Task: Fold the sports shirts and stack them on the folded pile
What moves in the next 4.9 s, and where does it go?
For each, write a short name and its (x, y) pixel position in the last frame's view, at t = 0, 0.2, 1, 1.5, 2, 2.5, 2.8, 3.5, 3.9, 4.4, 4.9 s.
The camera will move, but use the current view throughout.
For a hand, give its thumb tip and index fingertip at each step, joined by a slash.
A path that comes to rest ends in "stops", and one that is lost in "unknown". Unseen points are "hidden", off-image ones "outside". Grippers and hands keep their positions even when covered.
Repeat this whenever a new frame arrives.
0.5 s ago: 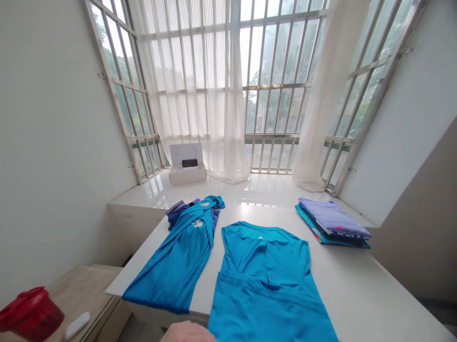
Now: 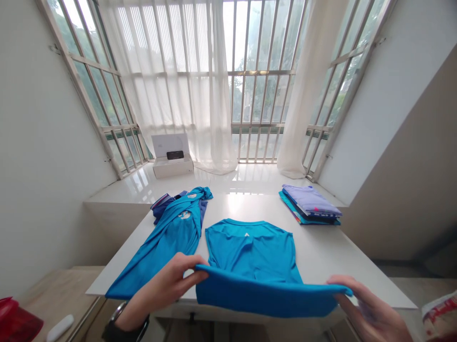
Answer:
turquoise sports shirt: (258, 271) (256, 258) (250, 249) (251, 247) (248, 231) (245, 224) (243, 222) stops
left hand: (208, 271)/(207, 279) (220, 225)/(214, 234) (218, 220)/(214, 224) (234, 232)/(238, 228) (232, 230)/(229, 228) (235, 230)/(239, 224) (232, 234)/(235, 224) (223, 238)/(229, 236) (224, 235)/(233, 230) (224, 234)/(232, 231) (230, 222)/(233, 221)
right hand: (327, 283)/(322, 273) (294, 233)/(291, 233) (275, 222)/(276, 226) (247, 259)/(247, 242) (249, 230)/(247, 225) (241, 232)/(243, 220) (241, 229)/(242, 217) (245, 229)/(246, 217) (243, 226)/(240, 224) (240, 227)/(236, 229) (236, 235)/(236, 232)

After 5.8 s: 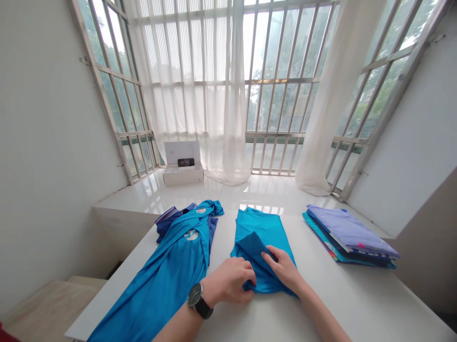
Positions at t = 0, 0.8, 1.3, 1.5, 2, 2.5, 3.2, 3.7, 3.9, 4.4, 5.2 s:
turquoise sports shirt: (263, 249) (263, 247) (263, 247) (263, 246) (264, 244) (264, 245) (262, 246) (262, 248) (266, 256) (263, 263) (267, 259)
left hand: (251, 294)/(254, 289) (255, 269)/(258, 267) (253, 256)/(255, 256) (251, 254)/(251, 254) unknown
right hand: (261, 250)/(267, 261) (262, 250)/(268, 260) (263, 249)/(264, 256) (266, 245)/(265, 250) (255, 259)/(249, 257) (253, 265)/(247, 260) (249, 277)/(245, 275) (270, 255)/(267, 256) (265, 261)/(269, 269) (267, 256)/(265, 257) (290, 253)/(293, 259)

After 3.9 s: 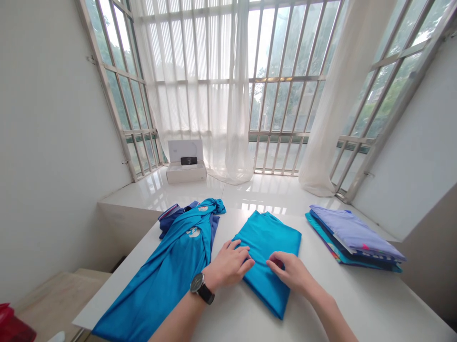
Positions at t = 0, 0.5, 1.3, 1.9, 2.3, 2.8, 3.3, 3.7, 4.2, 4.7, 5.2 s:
turquoise sports shirt: (267, 255) (264, 262) (268, 258) (267, 258) (256, 254) (251, 247) stops
left hand: (254, 261)/(253, 262) (256, 273)/(244, 249) (258, 290)/(260, 262) (243, 254)/(241, 240) (268, 317)/(270, 269) (254, 287)/(255, 261) (255, 276)/(255, 275) (254, 266)/(252, 266) (245, 260)/(255, 267) (256, 290)/(258, 279) (262, 285)/(261, 270)
right hand: (266, 260)/(270, 268) (269, 255)/(266, 256) (292, 253)/(295, 259) (275, 261)/(287, 278) (264, 272)/(261, 275) (267, 260)/(264, 262) (268, 258)/(266, 260) (265, 266)/(264, 264) (269, 257)/(266, 257) stops

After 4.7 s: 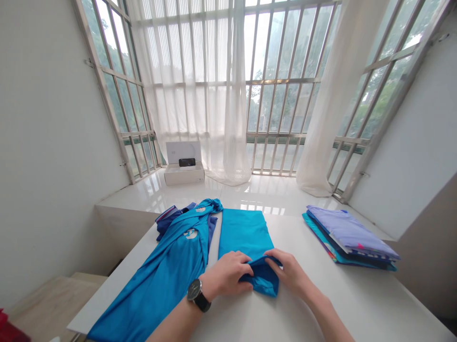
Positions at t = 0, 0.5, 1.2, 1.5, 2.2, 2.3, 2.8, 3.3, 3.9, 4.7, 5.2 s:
left hand: (253, 291)/(254, 280) (259, 286)/(257, 271) (251, 262)/(254, 254) (249, 257)/(257, 254) (251, 258)/(256, 254) (249, 256)/(254, 249) (257, 266)/(257, 254) (253, 267)/(262, 258) (257, 273)/(257, 269) (255, 273)/(260, 277) (252, 273)/(259, 274)
right hand: (266, 258)/(263, 258) (265, 258)/(262, 258) (262, 302)/(254, 275) (266, 294)/(255, 284) (260, 269)/(254, 263) (262, 277)/(255, 266) (259, 260)/(257, 263) (263, 259)/(264, 268) (268, 257)/(271, 237) (265, 259)/(260, 241) (279, 259)/(272, 254)

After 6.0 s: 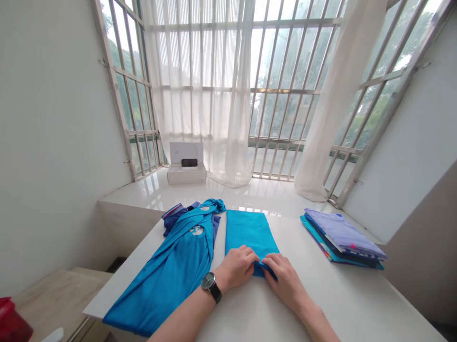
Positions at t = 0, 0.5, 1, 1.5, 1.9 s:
left hand: (252, 264)/(258, 265) (248, 268)/(255, 268) (247, 273)/(253, 272) (246, 278)/(247, 276) (245, 279)/(242, 276)
right hand: (265, 267)/(260, 265) (275, 273)/(265, 269) (271, 273)/(266, 274) (267, 267)/(271, 277) (269, 268)/(271, 275)

